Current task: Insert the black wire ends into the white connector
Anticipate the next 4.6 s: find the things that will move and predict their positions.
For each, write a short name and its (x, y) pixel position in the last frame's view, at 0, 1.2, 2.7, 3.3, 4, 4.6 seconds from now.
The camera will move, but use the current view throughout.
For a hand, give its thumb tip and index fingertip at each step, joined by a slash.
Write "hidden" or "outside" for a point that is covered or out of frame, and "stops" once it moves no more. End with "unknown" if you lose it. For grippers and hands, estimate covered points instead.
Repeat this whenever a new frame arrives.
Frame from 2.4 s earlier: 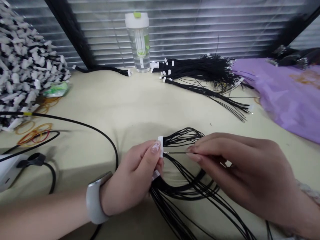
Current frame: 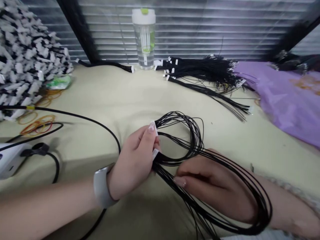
black wire harness with white connectors: (179, 161) (181, 168) (184, 176) (186, 177) (187, 181) (187, 177)
left hand: (155, 125)/(155, 148) (161, 129)/(159, 152) (166, 138)/(164, 160) (168, 140)/(165, 162) (176, 151)/(167, 170) (170, 136)/(163, 157)
right hand: (179, 181)/(192, 193) (277, 78)/(270, 54) (197, 141)/(209, 156) (196, 147)/(207, 164) (189, 156)/(194, 168) (197, 131)/(191, 112)

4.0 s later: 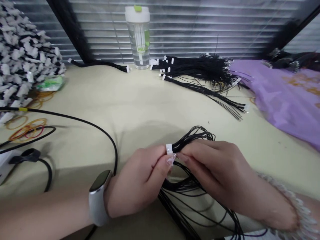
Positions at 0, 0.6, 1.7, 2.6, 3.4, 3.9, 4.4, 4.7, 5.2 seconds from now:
black wire harness with white connectors: (184, 184) (184, 179) (174, 160) (177, 160) (178, 166) (182, 172) (186, 191) (187, 192) (186, 194)
left hand: (172, 153)/(165, 172) (166, 138)/(159, 159) (151, 132)/(153, 153) (154, 132)/(156, 153) (155, 132)/(157, 154) (158, 137)/(159, 160) (170, 148)/(168, 174) (173, 151)/(168, 176) (177, 150)/(167, 173)
right hand: (186, 158)/(191, 170) (194, 131)/(187, 112) (168, 176)/(179, 193) (169, 175)/(175, 190) unknown

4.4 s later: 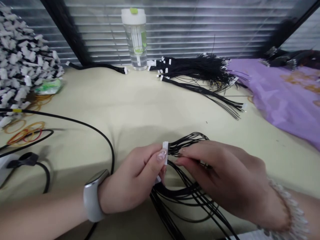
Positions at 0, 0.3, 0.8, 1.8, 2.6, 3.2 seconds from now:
black wire harness with white connectors: (182, 192) (183, 194) (182, 196) (174, 180) (172, 163) (171, 162)
left hand: (167, 149)/(165, 176) (170, 152)/(165, 178) (174, 151)/(164, 174) (176, 156)/(164, 175) (148, 127)/(150, 151) (150, 129)/(152, 152)
right hand: (185, 162)/(179, 155) (183, 174)/(180, 167) (196, 181)/(185, 175) (175, 188)/(179, 185) (203, 157)/(224, 151) (170, 177)/(171, 193)

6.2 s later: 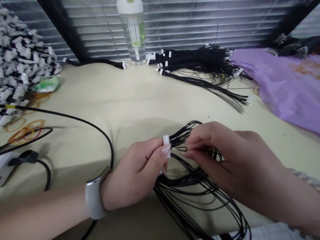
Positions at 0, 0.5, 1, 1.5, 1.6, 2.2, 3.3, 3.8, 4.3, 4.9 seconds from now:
black wire harness with white connectors: (185, 181) (188, 183) (185, 179) (172, 159) (173, 160) (171, 154) (176, 156) (174, 160) (179, 171) (178, 181)
left hand: (169, 146)/(166, 169) (172, 147)/(167, 170) (164, 140)/(161, 164) (145, 123)/(147, 145) (145, 123)/(148, 147) (147, 126)/(150, 149) (151, 129)/(154, 150) (152, 126)/(154, 149) (161, 137)/(161, 162) (162, 138)/(160, 168)
right hand: (194, 151)/(194, 149) (195, 152)/(194, 152) (192, 148)/(194, 139) unknown

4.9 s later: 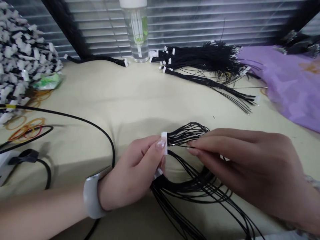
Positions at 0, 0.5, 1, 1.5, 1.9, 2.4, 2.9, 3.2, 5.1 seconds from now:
black wire harness with white connectors: (184, 187) (185, 188) (186, 187) (187, 190) (189, 191) (181, 176) (180, 159) (181, 159) (186, 178)
left hand: (166, 139)/(164, 172) (170, 142)/(168, 172) (170, 143)/(168, 173) (175, 148)/(170, 173) (172, 143)/(169, 169) (163, 129)/(157, 152) (156, 126)/(154, 148) (158, 127)/(157, 149) (166, 140)/(163, 163)
right hand: (202, 152)/(194, 152) (196, 159)/(191, 159) (204, 163)/(193, 157) (211, 173)/(198, 170) (199, 158)/(200, 167) (196, 171)/(223, 168) (176, 179)/(171, 181) (179, 179)/(175, 191) unknown

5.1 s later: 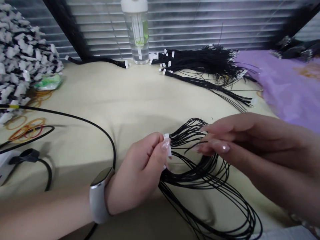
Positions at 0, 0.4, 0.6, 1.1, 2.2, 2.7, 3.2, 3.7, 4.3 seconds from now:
black wire harness with white connectors: (187, 177) (187, 176) (187, 177) (188, 180) (186, 183) (187, 183) (188, 179) stops

